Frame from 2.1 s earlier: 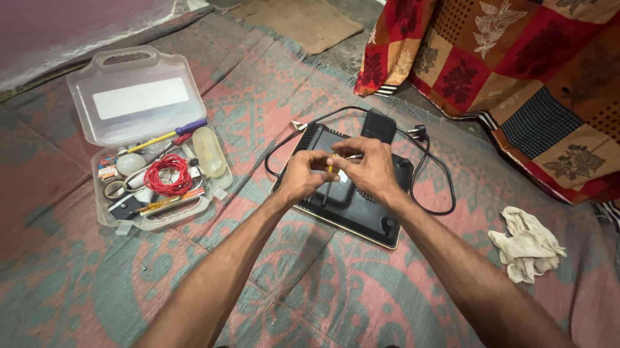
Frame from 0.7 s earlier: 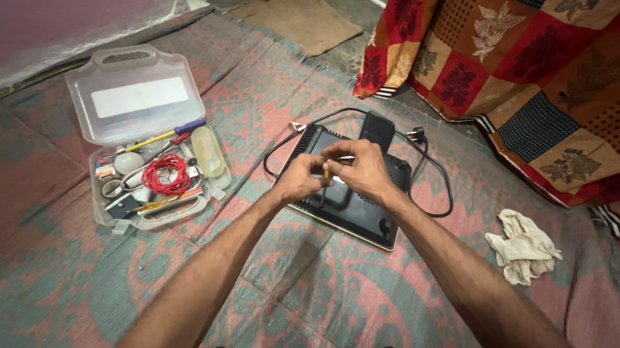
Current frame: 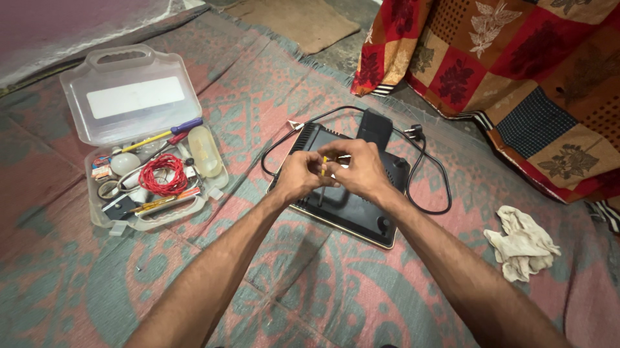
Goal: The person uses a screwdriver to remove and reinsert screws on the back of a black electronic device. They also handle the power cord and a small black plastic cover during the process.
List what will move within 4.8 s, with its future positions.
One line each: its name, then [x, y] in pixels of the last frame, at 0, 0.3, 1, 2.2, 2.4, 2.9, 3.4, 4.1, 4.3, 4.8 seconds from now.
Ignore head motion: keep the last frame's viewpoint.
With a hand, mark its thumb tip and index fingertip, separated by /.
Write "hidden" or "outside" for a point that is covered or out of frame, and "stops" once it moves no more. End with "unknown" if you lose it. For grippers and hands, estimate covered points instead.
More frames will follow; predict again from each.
left hand: [335, 184]/[329, 171] [329, 182]/[336, 171] [330, 178]/[327, 170] [332, 179]/[338, 162] [329, 180]/[334, 163] [335, 178]/[335, 167] [333, 176]/[338, 168] [334, 180]/[338, 171] [333, 179]/[338, 170] [338, 183]/[333, 170]
right hand: [328, 164]/[322, 149] [331, 164]/[322, 148] [324, 173]/[328, 157] [324, 172]/[328, 154] [318, 176]/[329, 154] [327, 169]/[339, 153] [330, 169]/[338, 154] [331, 170]/[334, 154] [333, 171]/[333, 152] [327, 168]/[339, 152]

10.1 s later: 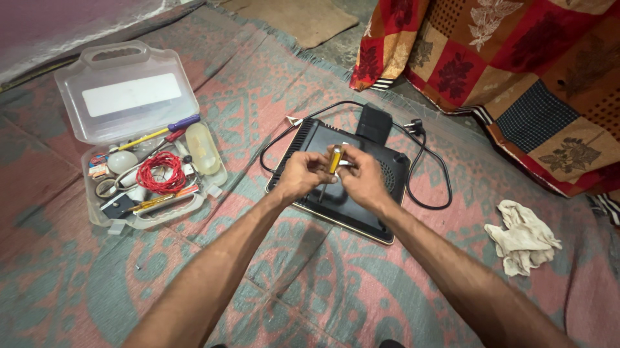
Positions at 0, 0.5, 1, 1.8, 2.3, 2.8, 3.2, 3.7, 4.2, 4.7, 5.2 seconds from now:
right hand: [339, 170]/[330, 149] [330, 166]/[336, 149] [342, 168]/[333, 146] [336, 167]/[333, 138] [324, 167]/[332, 148] [326, 164]/[333, 139] [334, 161]/[334, 138] [331, 162]/[335, 142] stops

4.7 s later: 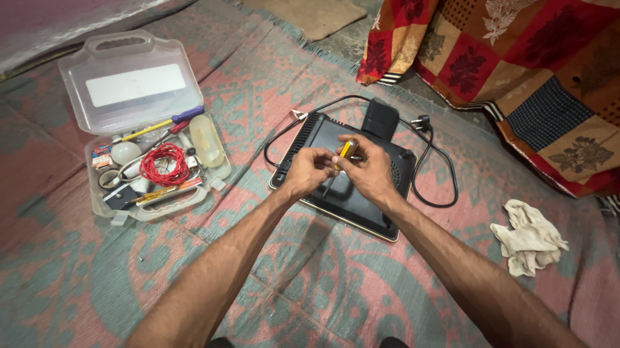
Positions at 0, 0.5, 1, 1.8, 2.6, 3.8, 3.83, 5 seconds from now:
yellow-handled screwdriver: [338, 165] [338, 166] [338, 166] [339, 165] [352, 158] [348, 152] [348, 152] [351, 145]
left hand: [336, 171]/[338, 162] [335, 171]/[338, 161] [337, 171]/[339, 161] [335, 172]/[338, 162] [345, 167]/[348, 162] [342, 160]/[344, 153] [342, 160]/[343, 154] [275, 155]/[304, 166]
right hand: [335, 159]/[339, 139] [335, 160]/[338, 140] [336, 160]/[339, 141] [337, 160]/[339, 141] [356, 149]/[361, 133] [352, 141]/[357, 124] [352, 141]/[357, 124] [374, 126]/[377, 119]

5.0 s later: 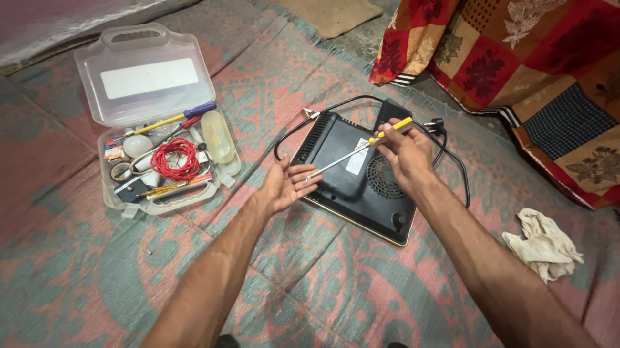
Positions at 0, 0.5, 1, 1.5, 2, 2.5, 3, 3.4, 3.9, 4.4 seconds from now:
yellow-handled screwdriver: [362, 147] [368, 148] [363, 147] [336, 147] [273, 163] [211, 225] [184, 261] [186, 258] [185, 258] [215, 230]
small metal screw: [307, 179] [311, 169] [303, 168] [276, 173] [225, 193] [158, 248] [153, 256] stops
left hand: [285, 154]/[313, 166] [287, 153]/[313, 163] [293, 166]/[305, 164] [268, 175]/[277, 170] [215, 197]/[230, 185] [153, 258]/[156, 244] [149, 261]/[148, 257] [149, 263]/[150, 257] [135, 263]/[138, 259] [159, 222]/[181, 215]
right hand: [388, 129]/[391, 122] [395, 133]/[394, 132] [390, 134]/[390, 133] [363, 130]/[362, 130] [292, 138]/[290, 139] [202, 191]/[198, 197] [166, 226]/[164, 233] [168, 227]/[166, 234] [165, 226]/[164, 234] [203, 196]/[195, 202]

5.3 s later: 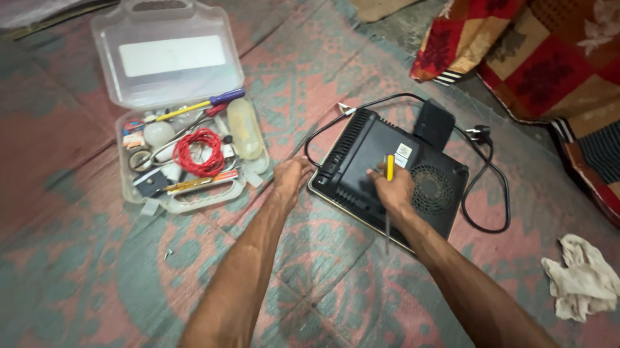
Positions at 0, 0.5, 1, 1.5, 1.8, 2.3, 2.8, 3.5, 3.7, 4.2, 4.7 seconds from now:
yellow-handled screwdriver: [388, 193] [436, 234] [434, 237] [451, 200] [424, 193] [406, 196] [393, 202] [394, 201] [417, 188] [436, 186] [390, 166]
black induction cooktop with power cord: [388, 175] [391, 172] [390, 171] [381, 157] [384, 159] [386, 155] [388, 152] [389, 147] [388, 144] [397, 150] [392, 146]
left hand: [305, 163]/[309, 159] [312, 165]/[312, 161] [317, 169]/[315, 168] [326, 199]/[327, 200] [335, 212]/[337, 215] [342, 160]/[329, 160] [314, 120]/[321, 134] [327, 132]/[320, 139] [330, 161]/[327, 164] [337, 194]/[338, 183] [314, 129]/[311, 126]
right hand: [372, 173]/[381, 171] [382, 234]/[415, 189] [408, 231]/[409, 187] [431, 195]/[412, 162] [425, 202]/[419, 163] [401, 198]/[401, 177] [382, 199]/[394, 186] [385, 203]/[389, 177] [406, 198]/[404, 171] [427, 196]/[417, 170] [376, 150]/[374, 131]

